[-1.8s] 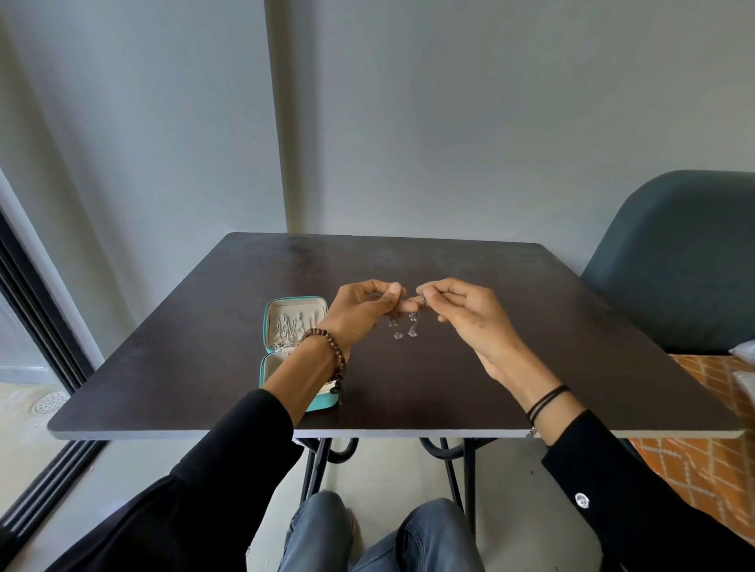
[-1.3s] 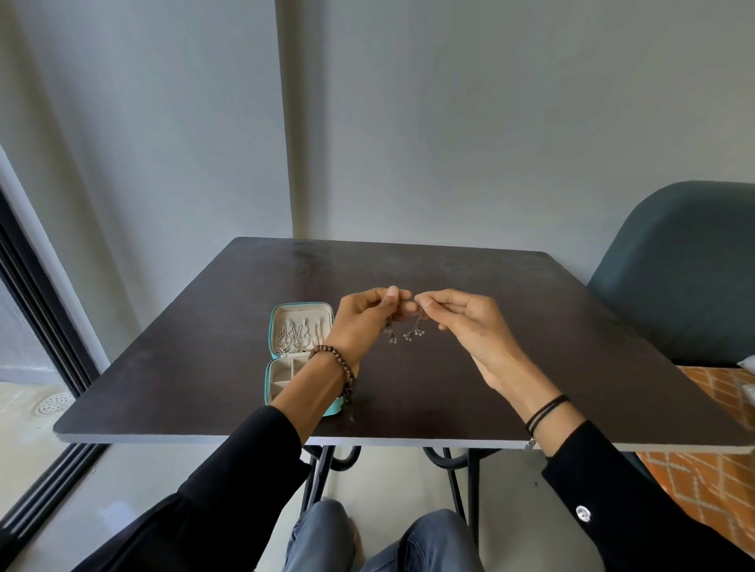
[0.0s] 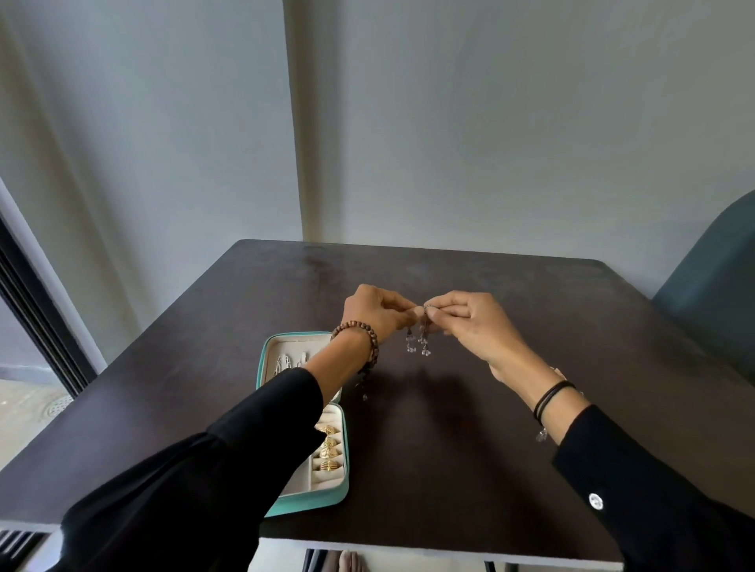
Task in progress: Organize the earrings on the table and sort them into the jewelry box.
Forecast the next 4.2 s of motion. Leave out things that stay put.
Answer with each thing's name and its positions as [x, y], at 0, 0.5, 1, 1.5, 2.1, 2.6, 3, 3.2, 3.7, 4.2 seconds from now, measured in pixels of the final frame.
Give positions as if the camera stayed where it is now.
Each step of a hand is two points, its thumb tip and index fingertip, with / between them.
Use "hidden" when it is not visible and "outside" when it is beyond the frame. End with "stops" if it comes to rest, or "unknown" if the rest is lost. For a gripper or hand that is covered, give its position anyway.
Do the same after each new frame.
silver dangling earring: [410, 340] [408, 324] stops
small silver earring: hidden hidden hidden hidden [539, 388] [539, 388] [542, 400] [545, 401] [541, 405] [537, 420]
small silver earring: hidden hidden hidden hidden hidden [571, 402] [576, 401] [573, 402] [564, 407] [555, 424]
left hand: [422, 309]/[415, 309] [413, 304]/[410, 306] [401, 306]/[403, 309] [446, 316]/[446, 320] [561, 402]/[537, 384] [553, 395]/[535, 388] [559, 405]/[548, 387] [553, 402]/[550, 393] [541, 388]/[538, 385] [550, 417]/[548, 414]
right hand: [429, 311]/[425, 308] [425, 308]/[422, 308] [425, 307]/[417, 308] [462, 315]/[456, 311] [570, 395]/[569, 379] [570, 401]/[573, 401] [578, 403]/[570, 390] [581, 404]/[566, 393] [566, 411]/[561, 404] [552, 420]/[549, 410]

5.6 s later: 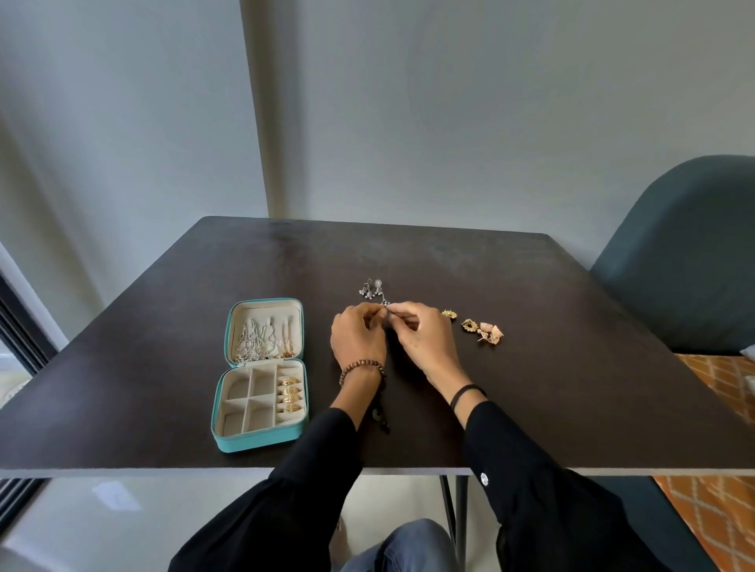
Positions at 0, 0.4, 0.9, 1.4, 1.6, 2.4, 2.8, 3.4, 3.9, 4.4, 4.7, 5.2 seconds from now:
peach drop earring: [486, 330] [486, 330] [486, 330] [486, 330] [486, 330] [483, 337] [482, 332] [472, 330] [459, 334] [460, 339] [453, 360] [427, 359]
peach drop earring: [495, 336] [495, 336] [495, 336] [495, 336] [495, 336] hidden hidden hidden [472, 339] [483, 346] [481, 363] [441, 366]
left hand: [379, 309]/[384, 308] [362, 313]/[372, 311] [384, 331]/[392, 323] [468, 357]/[468, 343] [475, 349]/[475, 332] [487, 342]/[491, 329] [485, 331]/[490, 326] [463, 319]/[470, 317] [453, 316]/[460, 316] [458, 322]/[463, 329] [453, 339]/[456, 344] [428, 350]/[431, 350]
right hand: [391, 316]/[387, 308] [391, 315]/[386, 310] [408, 337]/[404, 331] [500, 348]/[511, 328] [487, 345]/[489, 318] [491, 335]/[492, 330] [490, 336]/[490, 341] [501, 328]/[494, 329] [473, 347]/[469, 329] [492, 349]/[493, 344] [488, 359]/[484, 350] [439, 349]/[437, 351]

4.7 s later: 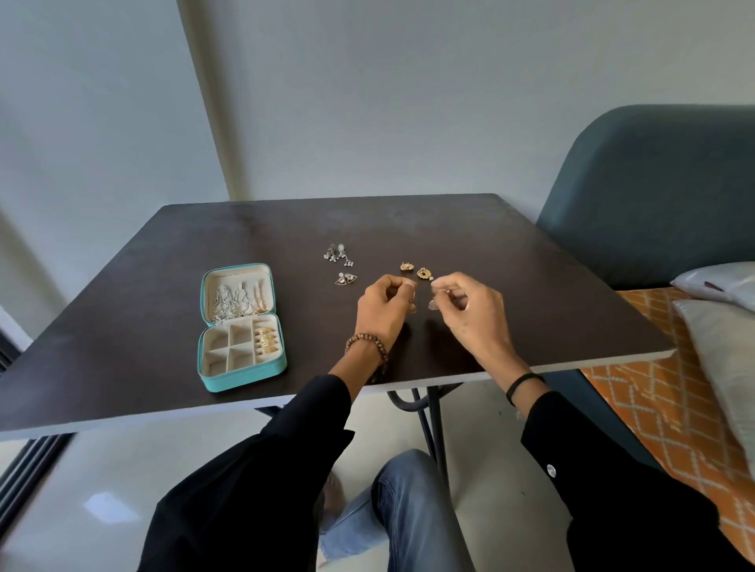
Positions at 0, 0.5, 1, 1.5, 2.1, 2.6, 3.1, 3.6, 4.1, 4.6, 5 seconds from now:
peach drop earring: [410, 302] [386, 301] [368, 320] [354, 314] [353, 314] stops
peach drop earring: [434, 301] [395, 303] [377, 318] [372, 317] [361, 314] [360, 310] [359, 307] stops
left hand: [407, 282]/[411, 287] [384, 290]/[388, 291] [368, 301]/[368, 301] [335, 294]/[354, 298] [355, 303]/[349, 299] [339, 298]/[343, 299] [377, 287]/[382, 285] [405, 286]/[401, 254] [403, 273]/[407, 264] [405, 266]/[413, 261] [416, 266]/[411, 260]
right hand: [440, 295]/[435, 289] [391, 284]/[392, 289] [369, 290]/[381, 295] [390, 275]/[372, 298] [359, 310]/[360, 301] [358, 295]/[359, 294] [410, 291]/[416, 284] [418, 278]/[423, 262] [422, 274]/[421, 267] [421, 261]/[425, 258] [425, 255]/[431, 267]

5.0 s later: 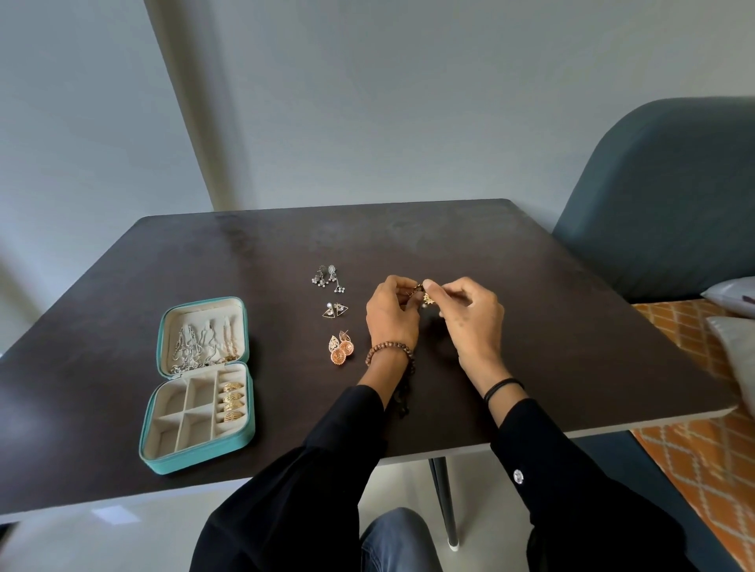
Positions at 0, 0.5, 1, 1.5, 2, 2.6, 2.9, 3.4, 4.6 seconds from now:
gold jhumka earring: [420, 291] [423, 298] [422, 300] [421, 302] [415, 325] [328, 329] [240, 342] [148, 360] [172, 397]
gold jhumka earring: [429, 301] [433, 306] [434, 292] [435, 308] [432, 339] [362, 342] [281, 350] [187, 363] [178, 389]
left hand: [417, 291]/[413, 285] [425, 298]/[427, 293] [422, 300]/[435, 286] [427, 297]/[430, 293] [418, 324]/[416, 318] [331, 330]/[335, 312] [206, 318]/[252, 315] [144, 364]/[150, 340] [166, 382]/[171, 375]
right hand: [429, 282]/[436, 295] [424, 279]/[443, 301] [415, 284]/[442, 306] [428, 284]/[440, 301] [434, 322]/[431, 314] [370, 315]/[356, 318] [317, 294]/[280, 322] [198, 361]/[189, 338] [197, 376]/[186, 367]

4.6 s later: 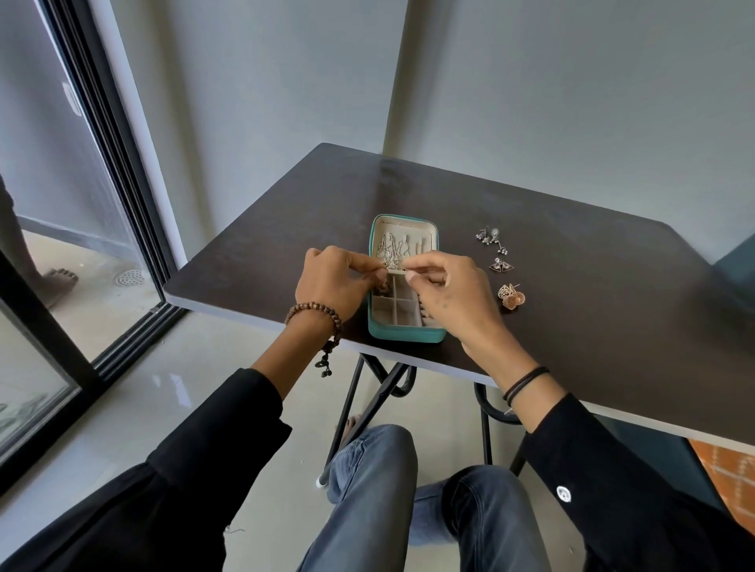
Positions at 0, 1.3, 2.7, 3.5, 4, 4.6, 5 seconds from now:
peach drop earring: [507, 298] [507, 298] hidden [508, 293] [512, 303] [513, 288] [438, 269]
peach drop earring: [517, 296] [522, 295] [529, 305] [533, 296] [532, 303] [537, 296] [470, 273]
left hand: [384, 269]/[384, 266] [513, 292]/[503, 288] [509, 292]/[512, 294] [499, 277]/[512, 283] [514, 283]/[517, 283] [524, 282]/[525, 280] [449, 277]/[442, 262]
right hand: [413, 272]/[405, 262] [525, 301]/[518, 293] [522, 305]/[523, 292] [539, 298]/[530, 283] [534, 290]/[530, 284] [571, 269]/[534, 278] [469, 279]/[470, 258]

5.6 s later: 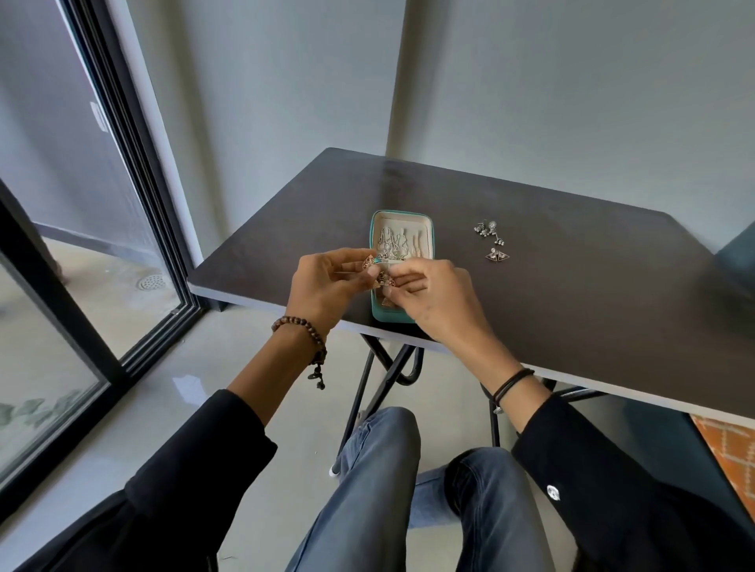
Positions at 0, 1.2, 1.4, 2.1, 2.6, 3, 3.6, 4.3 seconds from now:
small silver earring: [492, 255] [492, 255] [492, 255] [492, 255] [498, 256] [502, 257] [510, 258] [522, 278]
small silver earring: [503, 256] [503, 256] [503, 256] [503, 256] [507, 258] [511, 259] [516, 261] [532, 277]
peach drop earring: [373, 270] [387, 299] stops
peach drop earring: [385, 281] [393, 301] stops
left hand: [378, 270]/[374, 257] [378, 281]/[383, 280] [380, 272]/[383, 270] [502, 260]/[498, 263] [493, 245]/[491, 243] [495, 250]/[496, 251] [503, 255]/[509, 250] [522, 275]/[527, 269]
right hand: [386, 292]/[387, 275] [414, 294]/[392, 290] [419, 288]/[404, 282] [517, 271]/[511, 268] [502, 250]/[505, 254] [508, 255]/[507, 258] [527, 262]/[517, 259] [537, 277]/[532, 272]

